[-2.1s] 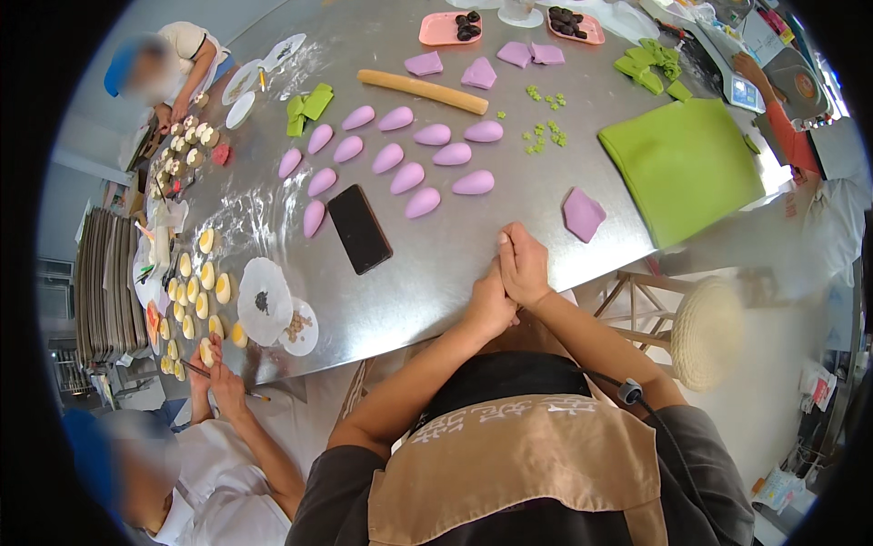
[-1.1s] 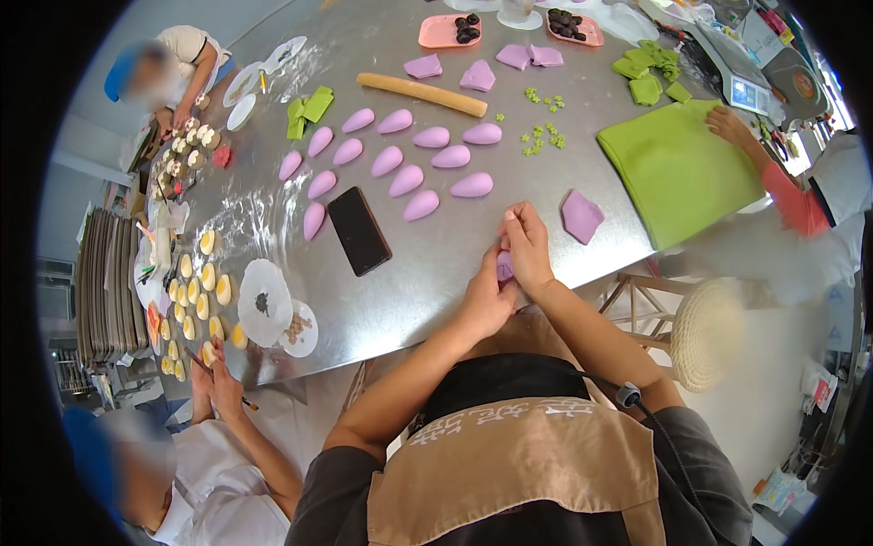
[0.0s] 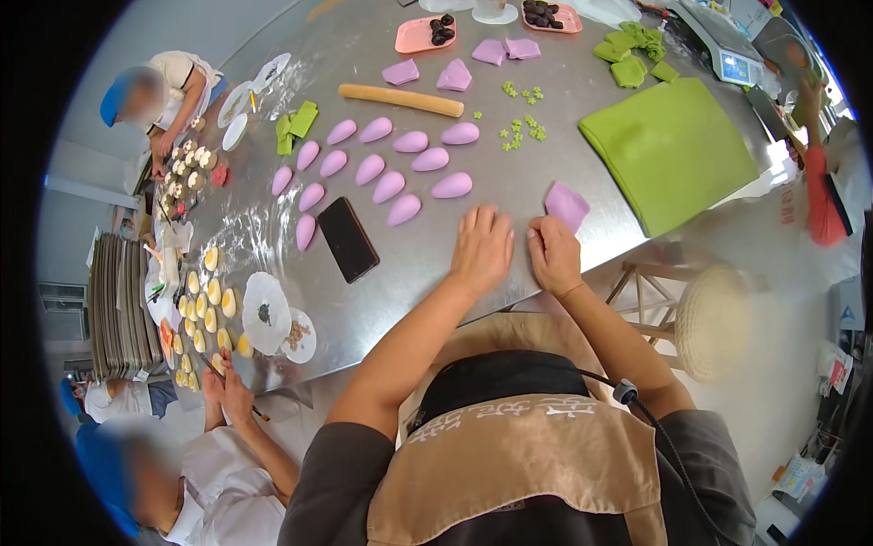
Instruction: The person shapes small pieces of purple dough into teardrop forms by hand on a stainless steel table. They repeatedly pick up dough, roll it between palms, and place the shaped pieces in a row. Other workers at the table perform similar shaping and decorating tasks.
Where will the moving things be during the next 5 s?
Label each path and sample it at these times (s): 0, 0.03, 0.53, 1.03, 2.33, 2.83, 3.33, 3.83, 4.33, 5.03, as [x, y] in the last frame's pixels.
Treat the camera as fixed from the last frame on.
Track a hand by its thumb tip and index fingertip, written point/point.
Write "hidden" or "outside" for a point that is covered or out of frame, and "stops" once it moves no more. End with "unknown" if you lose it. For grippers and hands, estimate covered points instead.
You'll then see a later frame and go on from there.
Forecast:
purple dough piece: hidden hidden hidden [507, 259] [507, 262] [516, 258] [512, 261] [495, 256] [471, 276] [481, 272]
left hand: [511, 236]/[506, 224] [512, 234]/[507, 218] [521, 239]/[509, 196] [513, 259]/[500, 215] [510, 206]/[516, 177] [524, 213]/[517, 183] [507, 228]/[502, 204] [501, 242]/[507, 236] [485, 266]/[485, 262] [472, 278]/[459, 246]
right hand: [531, 232]/[534, 228] [532, 231]/[534, 228] [534, 230]/[535, 229] [535, 231]/[537, 229] [537, 227]/[538, 223] [541, 226]/[543, 222] [541, 227]/[541, 223] [538, 226]/[539, 226] [536, 229]/[538, 229] [505, 245]/[501, 225]

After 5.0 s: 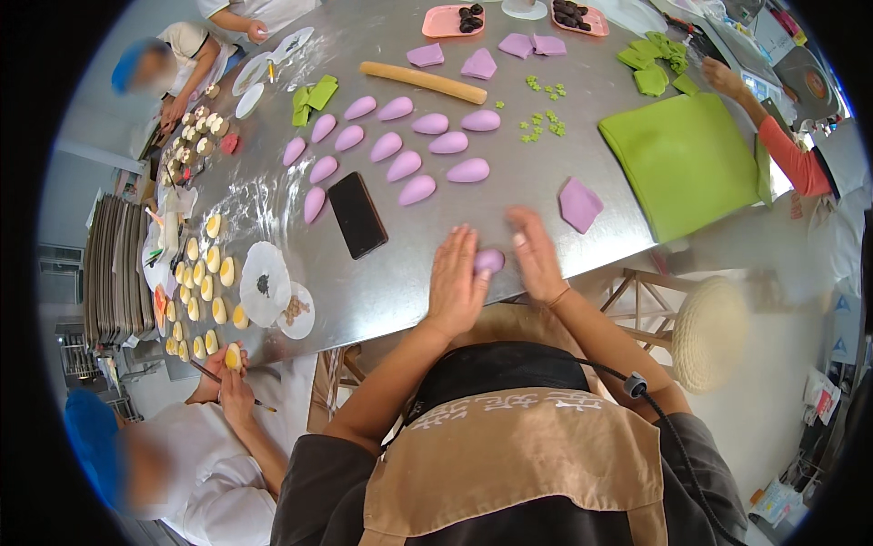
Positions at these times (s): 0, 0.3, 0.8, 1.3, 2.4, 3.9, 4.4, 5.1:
purple dough piece: [488, 261] [483, 247] [495, 255] hidden [508, 257] [521, 267] [531, 248] hidden
left hand: [480, 266]/[469, 233] [484, 251]/[477, 226] [487, 249]/[482, 222] [499, 243]/[489, 207] [502, 218]/[491, 182] [521, 276]/[527, 246] [531, 230]/[525, 197] [528, 265]/[523, 227]
right hand: [515, 235]/[512, 215] [520, 199]/[493, 190] [539, 214]/[519, 194] [479, 235]/[475, 204] [528, 227]/[529, 198] [557, 227]/[557, 208] [554, 223]/[553, 198] [512, 259]/[512, 223]

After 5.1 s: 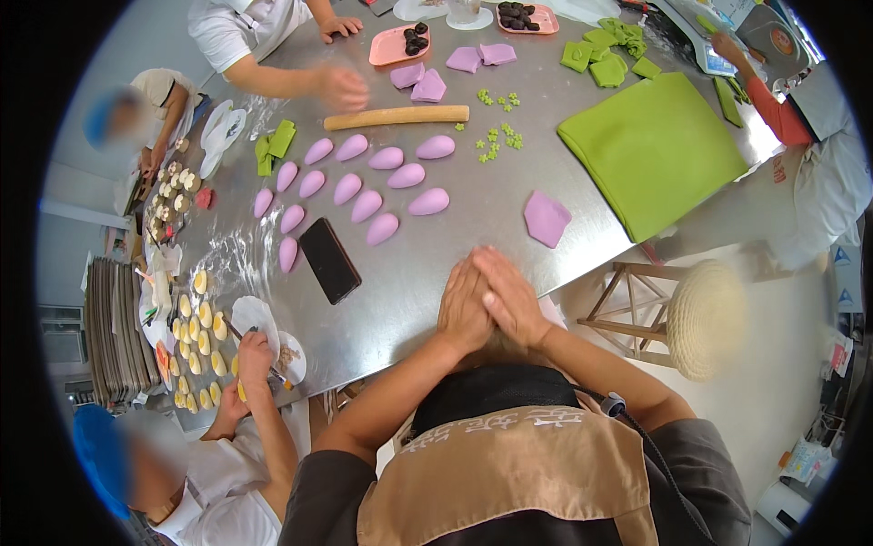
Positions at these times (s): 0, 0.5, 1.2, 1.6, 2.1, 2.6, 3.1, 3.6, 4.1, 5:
purple dough piece: hidden hidden hidden [491, 255] [464, 260] [472, 265] [473, 264] [474, 263] [475, 262] [306, 151]
left hand: [503, 285]/[493, 248] [508, 233]/[498, 200] [506, 248]/[491, 213] [494, 264]/[478, 232] [456, 246]/[481, 247] [452, 269]/[435, 240] [504, 265]/[498, 234] [507, 239]/[503, 212] [452, 239]/[455, 215] [325, 153]/[309, 142]
right hand: [483, 285]/[479, 247] [510, 223]/[504, 193] [496, 246]/[493, 210] [572, 227]/[572, 213] [571, 216]/[573, 206] [568, 216]/[570, 211] [568, 216]/[570, 211] [566, 215]/[565, 209] [563, 215]/[563, 209] [566, 220]/[568, 216]

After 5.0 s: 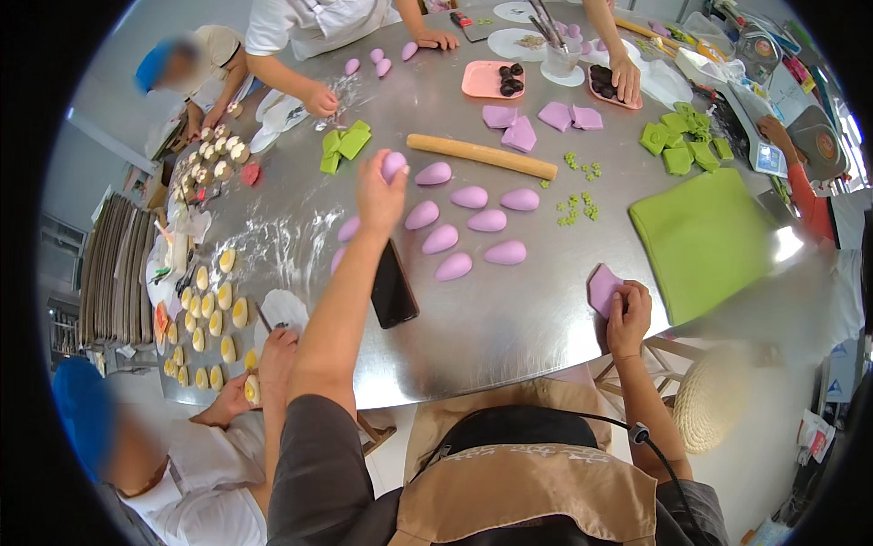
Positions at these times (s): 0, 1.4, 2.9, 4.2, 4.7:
purple dough piece: [604, 289] [567, 345] [539, 325] stops
left hand: [406, 172]/[391, 155] [546, 341]/[555, 331] [549, 338]/[544, 321] [550, 342]/[543, 321] [547, 345]/[546, 326]
right hand: [618, 295]/[620, 292] [579, 280]/[571, 295] [546, 281]/[548, 286] stops

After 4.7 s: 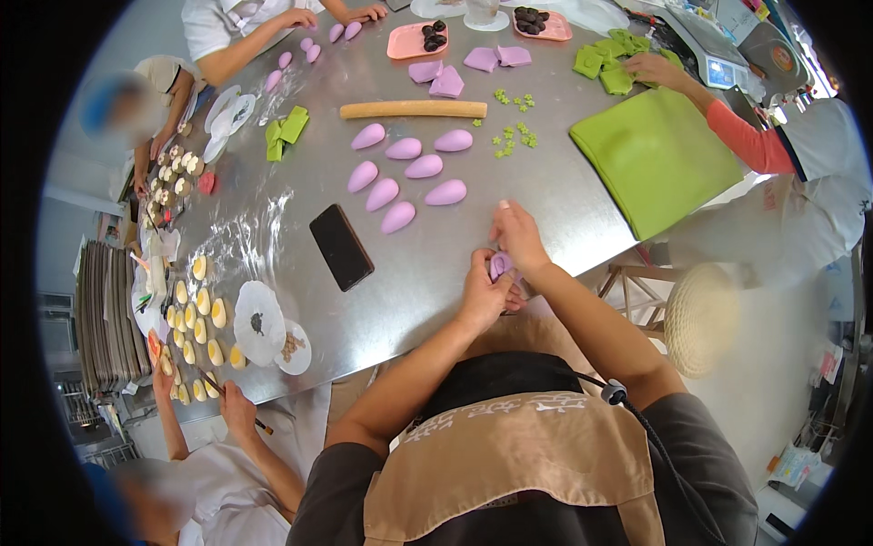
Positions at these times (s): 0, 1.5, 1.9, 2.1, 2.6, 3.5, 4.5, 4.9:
right hand: [499, 209]/[498, 222] [498, 214]/[498, 222] [494, 212]/[497, 216] [493, 228]/[498, 231] [491, 212]/[495, 218] [496, 209]/[496, 216] [491, 226]/[493, 230] [493, 226]/[494, 233]

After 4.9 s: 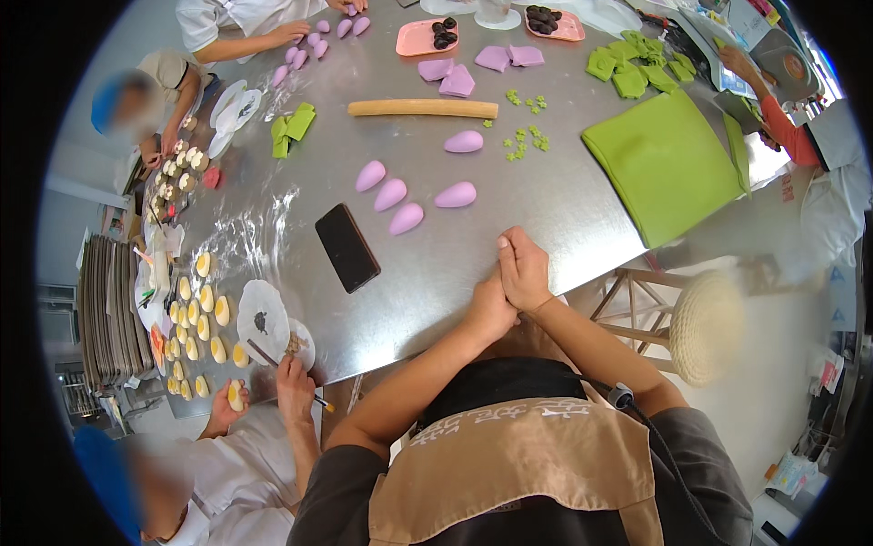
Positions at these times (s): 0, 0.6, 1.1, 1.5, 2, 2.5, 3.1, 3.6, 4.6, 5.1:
purple dough teardrop: [457, 195] [457, 195] [457, 195] [457, 195] [452, 220] [448, 218] [375, 74] stops
purple dough teardrop: [406, 218] [406, 218] [406, 218] [406, 218] [417, 217] [425, 226] [348, 92] stops
purple dough teardrop: [390, 194] [390, 194] [390, 194] [390, 194] [396, 192] [409, 201] [331, 88] stops
left hand: [517, 283]/[515, 254] [516, 278]/[509, 249] [515, 281]/[511, 250] [452, 251]/[423, 217] [435, 222]/[412, 186] [425, 241]/[426, 219] [353, 100]/[340, 83] [435, 210]/[427, 185] [511, 284]/[502, 254] [503, 280]/[494, 253]
right hand: [503, 231]/[503, 238] [498, 213]/[499, 219] [505, 214]/[503, 224] [485, 210]/[492, 197] [463, 230]/[448, 210] [472, 226]/[444, 216] [385, 89]/[380, 69] [499, 179]/[498, 175] [488, 229]/[490, 234] [483, 221]/[487, 225]

